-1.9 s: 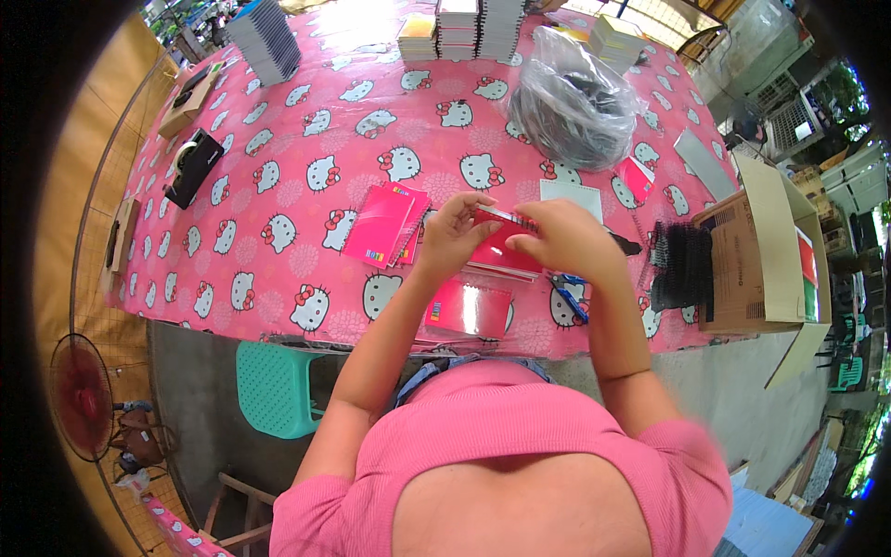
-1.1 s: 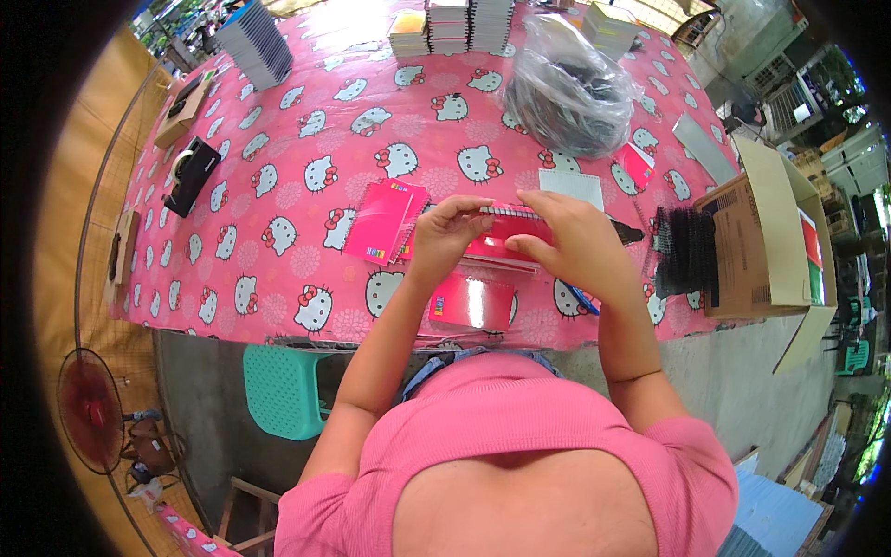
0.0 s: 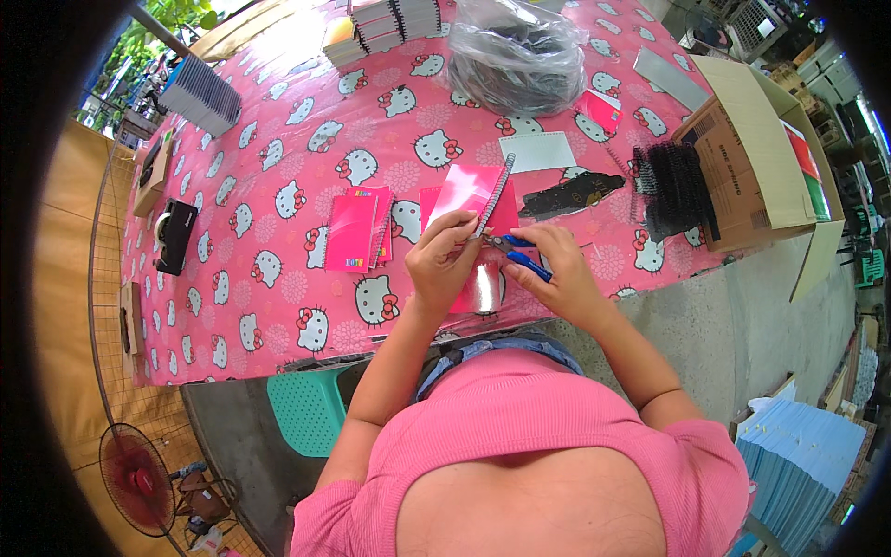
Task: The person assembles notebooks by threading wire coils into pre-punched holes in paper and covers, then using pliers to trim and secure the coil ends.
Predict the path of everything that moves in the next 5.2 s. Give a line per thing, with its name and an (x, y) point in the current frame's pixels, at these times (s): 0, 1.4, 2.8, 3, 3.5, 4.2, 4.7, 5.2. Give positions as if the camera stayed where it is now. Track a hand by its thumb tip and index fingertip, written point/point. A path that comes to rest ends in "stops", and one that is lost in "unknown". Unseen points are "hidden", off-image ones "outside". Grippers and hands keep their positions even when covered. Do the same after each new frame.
pink spiral notebook: (471, 199) (474, 231) (474, 234) (473, 233) (344, 205) (352, 230) stops
blue-handled pliers: (515, 251) (539, 187) (541, 184) (534, 193) (564, 238) (551, 234) stops
pink punched cover sheet: hidden hidden hidden hidden hidden hidden (411, 191) (479, 198)
left hand: (478, 232)/(474, 219) (514, 199)/(515, 166) (503, 190)/(508, 156) (508, 188)/(507, 153) (375, 237)/(354, 218) (426, 105)/(468, 87) (296, 531)/(486, 503) (411, 202)/(399, 185)
right hand: (512, 270)/(519, 230) (539, 204)/(555, 184) (536, 195)/(554, 184) (537, 201)/(548, 202) (570, 220)/(582, 201) (525, 28)/(523, 23) (489, 122)/(499, 95) (526, 196)/(537, 189)

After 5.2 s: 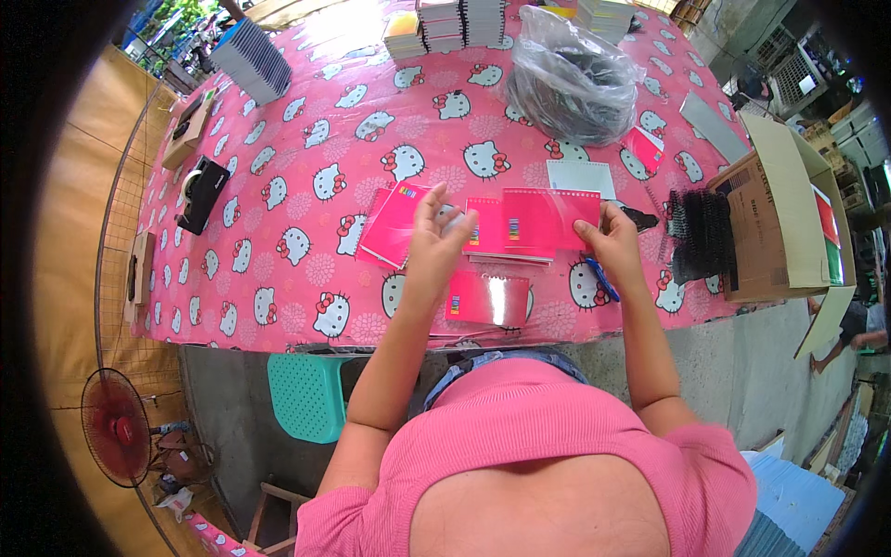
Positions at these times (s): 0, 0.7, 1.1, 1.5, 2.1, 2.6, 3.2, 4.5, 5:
pink notebook with lined pages: (487, 230) (466, 210) (492, 212) (500, 228) (499, 242) (502, 236) (504, 233) (499, 225) (510, 225)
pink punched cover sheet: (550, 219) (588, 198) (534, 254) hidden hidden hidden hidden (546, 211) hidden
left hand: (464, 207)/(452, 188) (425, 214)/(428, 203) (452, 212)/(452, 203) (476, 216)/(473, 205) (461, 202)/(478, 209) (451, 198)/(493, 204) (460, 195)/(494, 205) (462, 197)/(471, 189) (491, 216)/(472, 176)
right hand: (570, 221)/(580, 216) (620, 197)/(634, 191) (558, 198)/(574, 192) (515, 267)/(514, 235) (523, 248)/(510, 235) (521, 271)/(512, 250) (533, 230)/(537, 220) (566, 193)/(573, 179) (527, 219)/(547, 193)

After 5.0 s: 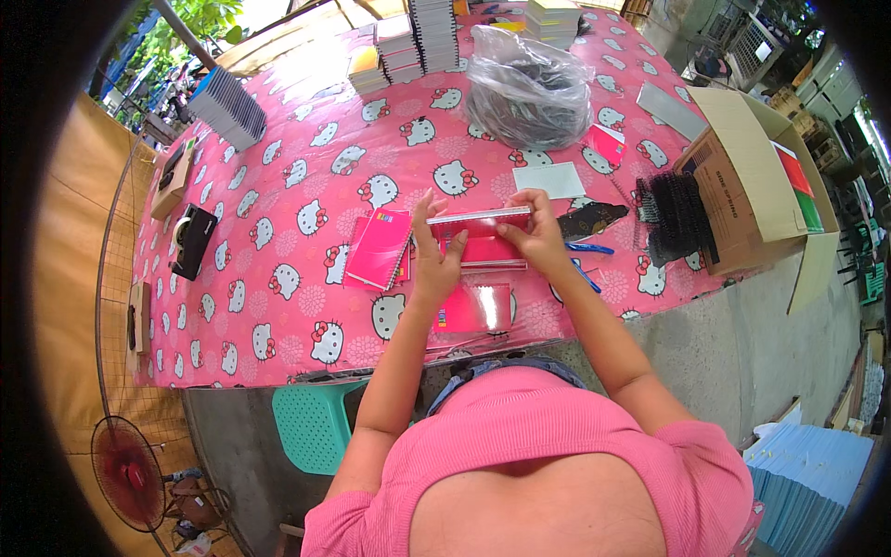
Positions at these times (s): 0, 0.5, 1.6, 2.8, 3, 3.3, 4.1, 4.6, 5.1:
pink notebook with lined pages: (480, 234) (493, 233) (494, 235) (501, 232) (499, 241) (498, 238) (489, 230) (475, 236) (465, 241)
black wire coil: hidden hidden (529, 216) (519, 218) (515, 222) (510, 227) (484, 210) (467, 213) (462, 225)
left hand: (461, 228)/(438, 194) (492, 223)/(486, 217) (497, 230)/(489, 220) (513, 227)/(507, 216) (510, 235)/(501, 221) (502, 233)/(496, 218) (492, 226)/(482, 176) (462, 229)/(448, 199) (452, 237)/(452, 216)
right hand: (497, 227)/(512, 200) (554, 211)/(561, 197) (530, 224)/(523, 213) (526, 218)/(531, 214) (545, 213)/(550, 202) (520, 243)/(526, 222) (502, 244)/(505, 226) (486, 243)/(492, 221) (477, 247)/(480, 232)

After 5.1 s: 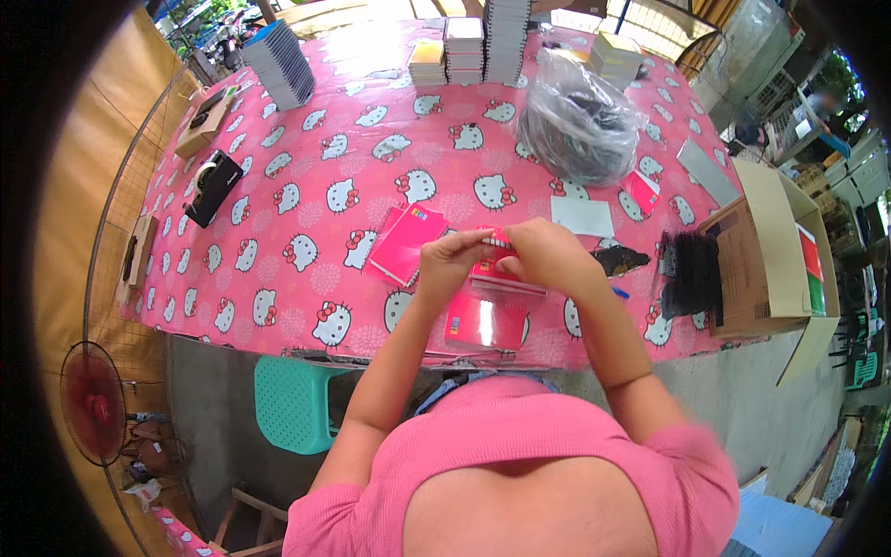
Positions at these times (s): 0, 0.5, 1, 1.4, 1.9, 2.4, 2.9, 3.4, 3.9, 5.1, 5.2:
blue-handled pliers: (617, 292) (595, 290) (567, 296) (574, 311) (587, 241) (584, 245) (587, 245) (582, 246) (594, 285) (607, 284) (607, 284)
pink notebook with lined pages: (497, 256) (520, 245) (523, 245) (513, 251) (509, 268) (506, 271) (508, 270) (511, 270) (449, 234) (406, 240) (406, 240)
black wire coil: (497, 240) (527, 229) (540, 252) (535, 262) (522, 274) (521, 275) (524, 273) (529, 273) (430, 239) (427, 249) (427, 249)
left hand: (485, 249)/(489, 229) (510, 237)/(500, 232) (524, 277)/(522, 264) (521, 297)/(521, 280) (556, 255)/(563, 215) (556, 254)/(558, 227) (550, 249)/(555, 222) (556, 251)/(557, 215) (438, 196)/(440, 163) (524, 242)/(526, 224) (522, 249)/(522, 230)
right hand: (508, 264)/(513, 250) (592, 288)/(605, 271) (551, 307)/(563, 283) (566, 320)/(555, 310) (574, 253)/(583, 231) (569, 254)/(576, 233) (579, 256)/(595, 238) (573, 249)/(586, 254) (589, 295)/(606, 278) (624, 78)/(635, 77) (612, 76)/(631, 68)

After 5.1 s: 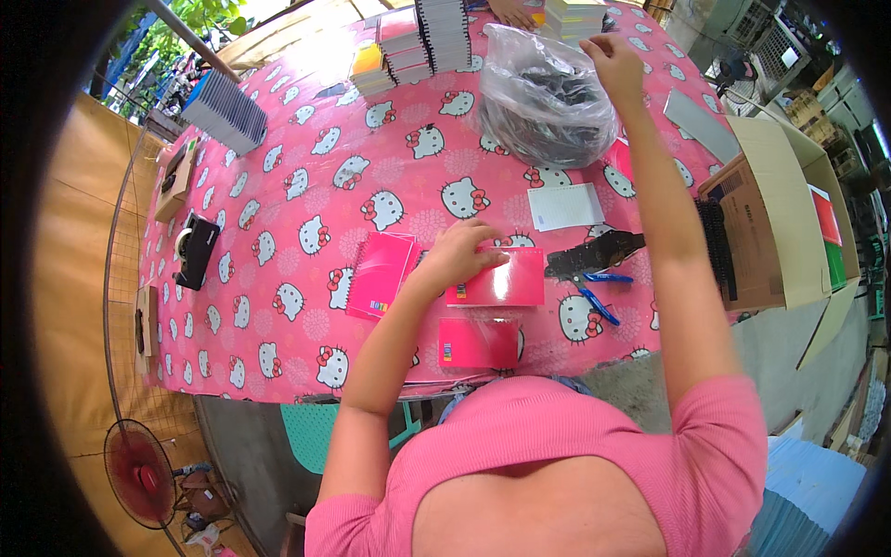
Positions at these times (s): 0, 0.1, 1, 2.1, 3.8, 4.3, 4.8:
pink notebook with loose pages: (497, 277) (497, 277) (479, 287) (475, 280) stops
left hand: (500, 254)/(499, 232) (500, 260)/(498, 238) (462, 275)/(463, 252) (431, 252)/(470, 251) (440, 260)/(473, 254) stops
right hand: (577, 40)/(590, 36) (562, 43)/(582, 27) (498, 309)/(503, 265) (491, 313)/(488, 286) (494, 291)/(502, 275) (489, 302)/(493, 276) (482, 288)/(496, 271)

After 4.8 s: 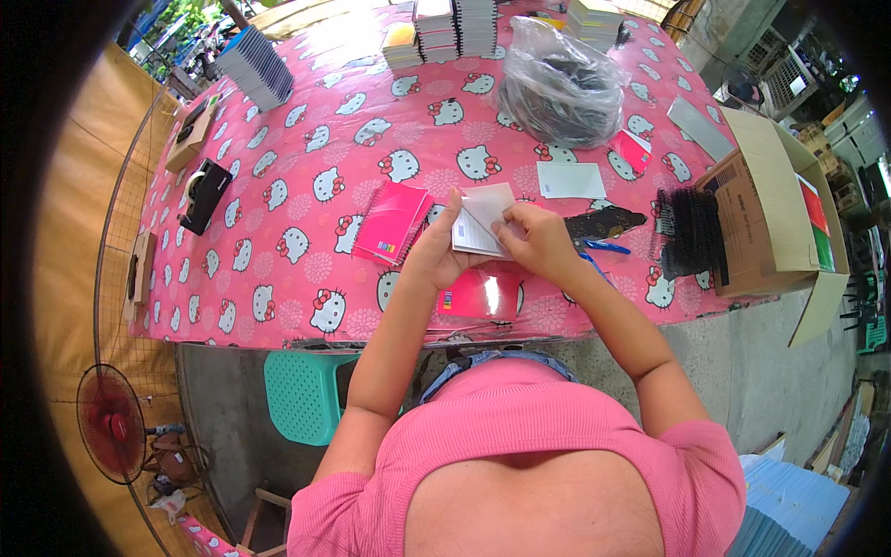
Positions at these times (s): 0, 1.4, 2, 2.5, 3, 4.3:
pink notebook with loose pages: (486, 223) (491, 223) (504, 220) (503, 219) (505, 222) (511, 221)
black wire coil: hidden hidden hidden (649, 200) (561, 210) (528, 208)
left hand: (463, 198)/(486, 202) (477, 217)/(456, 179) (506, 210)/(501, 201) (516, 213)/(506, 200) stops
right hand: (492, 232)/(507, 219) (509, 218)/(521, 199) (640, 199)/(649, 196) (643, 197)/(648, 189) (554, 218)/(552, 198) (527, 212)/(538, 204)

